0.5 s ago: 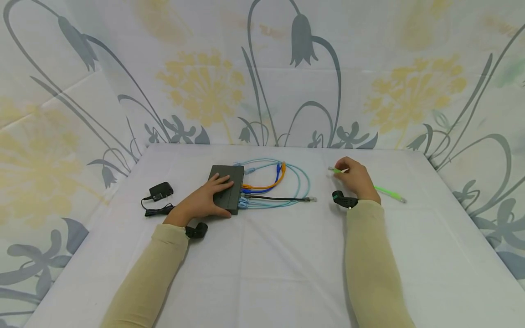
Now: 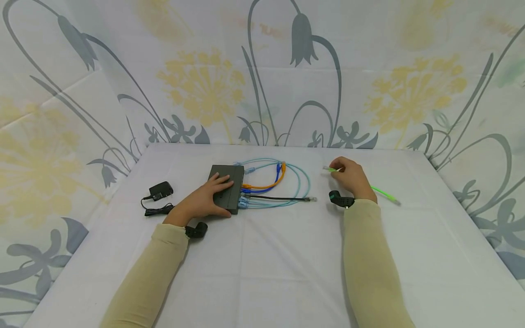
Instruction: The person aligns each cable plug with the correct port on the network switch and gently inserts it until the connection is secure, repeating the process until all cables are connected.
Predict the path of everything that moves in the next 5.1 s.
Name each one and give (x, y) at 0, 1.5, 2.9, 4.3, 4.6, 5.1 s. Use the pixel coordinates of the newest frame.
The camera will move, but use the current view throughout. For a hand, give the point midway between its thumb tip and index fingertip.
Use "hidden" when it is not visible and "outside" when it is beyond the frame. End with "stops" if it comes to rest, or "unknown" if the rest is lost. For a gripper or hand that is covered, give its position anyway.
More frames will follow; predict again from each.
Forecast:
green ethernet cable: (375, 190) (353, 181) (331, 178) (315, 179) (313, 180) (309, 181)
right hand: (333, 170) (312, 168) (288, 170) (274, 176) (270, 178) (267, 178)

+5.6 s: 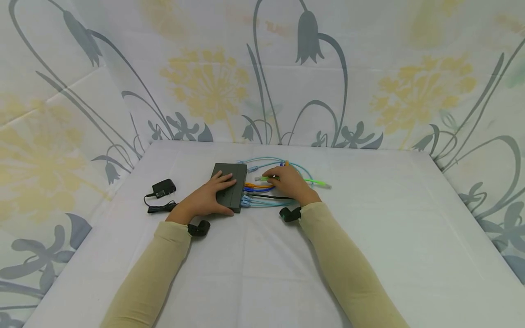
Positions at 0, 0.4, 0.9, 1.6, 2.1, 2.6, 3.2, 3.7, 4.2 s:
green ethernet cable: (308, 181) (305, 181) (301, 185) (298, 186) stops
right hand: (267, 178) (264, 179) (259, 179) (258, 180) stops

